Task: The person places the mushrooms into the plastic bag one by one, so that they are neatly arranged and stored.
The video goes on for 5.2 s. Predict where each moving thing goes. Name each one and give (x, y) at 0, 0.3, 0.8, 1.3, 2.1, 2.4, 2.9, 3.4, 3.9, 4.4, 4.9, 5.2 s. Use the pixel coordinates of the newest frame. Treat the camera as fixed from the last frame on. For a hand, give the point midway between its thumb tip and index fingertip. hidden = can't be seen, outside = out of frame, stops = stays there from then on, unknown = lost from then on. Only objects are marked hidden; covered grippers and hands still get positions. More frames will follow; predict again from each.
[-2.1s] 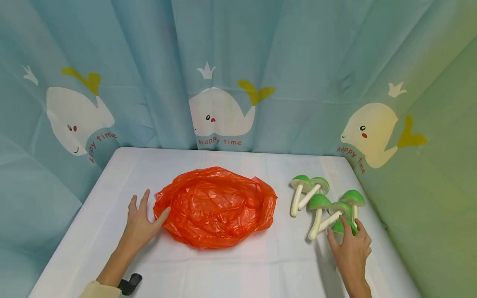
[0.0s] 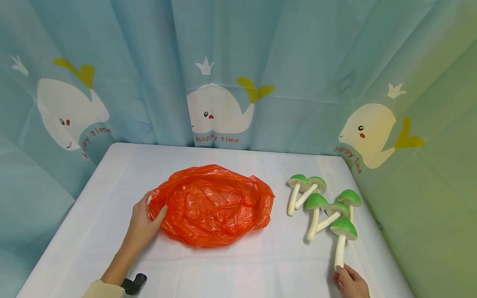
green-capped toy mushroom: (342, 238) (344, 231) (312, 215) (258, 195) (202, 196) (195, 194) (185, 191) (182, 192) (181, 192) (181, 191) (183, 194) (183, 194)
right hand: (339, 268) (344, 257) (310, 245) (259, 230) (208, 222) (201, 216) (187, 216) (180, 220) (176, 221) (175, 218) (180, 220) (188, 211)

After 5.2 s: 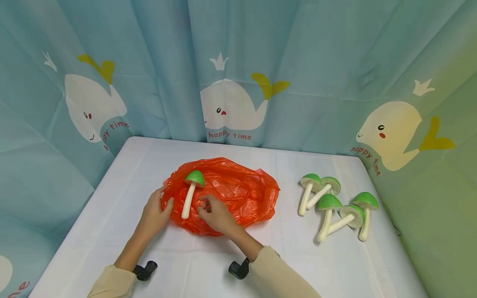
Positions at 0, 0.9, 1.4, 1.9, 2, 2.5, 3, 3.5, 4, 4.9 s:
right hand: (198, 206) (277, 200) (317, 217) (325, 231) (326, 234) (326, 239) (331, 239) (330, 235) (328, 237) (321, 235)

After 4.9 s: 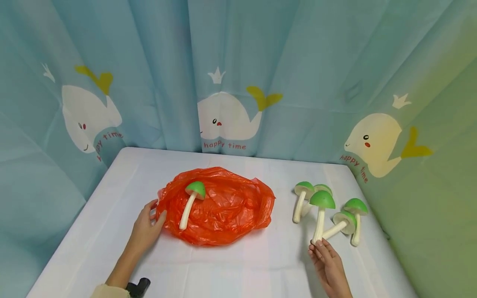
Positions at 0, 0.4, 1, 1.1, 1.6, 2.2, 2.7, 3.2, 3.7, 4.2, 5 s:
green-capped toy mushroom: (321, 210) (317, 209) (306, 201) (304, 200) (289, 194) (270, 193) (248, 197) (236, 195) (227, 198) (216, 196) (211, 190)
right hand: (317, 240) (314, 239) (302, 232) (300, 232) (287, 228) (267, 226) (250, 230) (238, 226) (230, 227) (218, 220) (209, 219)

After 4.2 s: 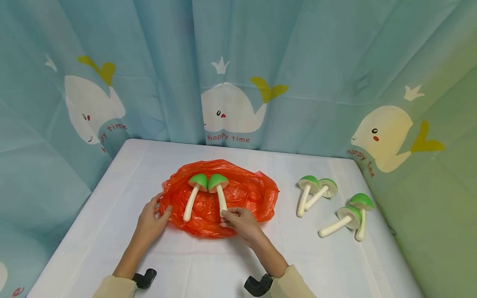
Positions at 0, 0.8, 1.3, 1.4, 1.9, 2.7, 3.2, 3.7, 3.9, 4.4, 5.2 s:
green-capped toy mushroom: (219, 190) (214, 184) (214, 181) (215, 182) (208, 181) (209, 188) (209, 188) (209, 189) stops
right hand: (221, 213) (212, 212) (216, 204) (215, 205) (207, 210) (205, 218) (206, 216) (206, 223) (202, 228) (202, 227) (228, 194)

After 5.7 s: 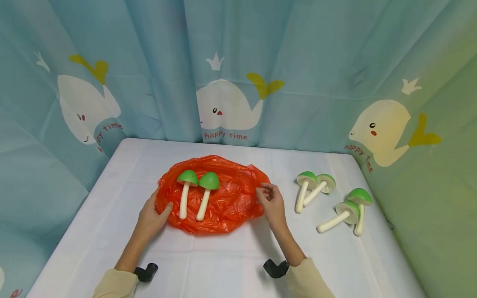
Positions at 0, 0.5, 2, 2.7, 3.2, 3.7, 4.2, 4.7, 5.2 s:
green-capped toy mushroom: (305, 186) (305, 186) (304, 186) (304, 186) (299, 183) (295, 169) (285, 172) (265, 173) (239, 186)
right hand: (259, 187) (285, 197) (302, 209) (303, 208) (309, 202) (302, 199) (290, 202) (275, 204) (249, 211)

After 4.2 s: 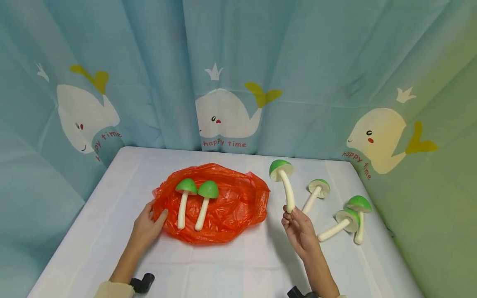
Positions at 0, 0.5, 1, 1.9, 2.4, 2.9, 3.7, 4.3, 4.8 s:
green-capped toy mushroom: (284, 179) (265, 181) (239, 194) (230, 193) (230, 195) (229, 196) stops
right hand: (290, 210) (275, 212) (248, 219) (230, 214) (228, 218) (224, 224) (222, 229) (223, 226) (235, 221)

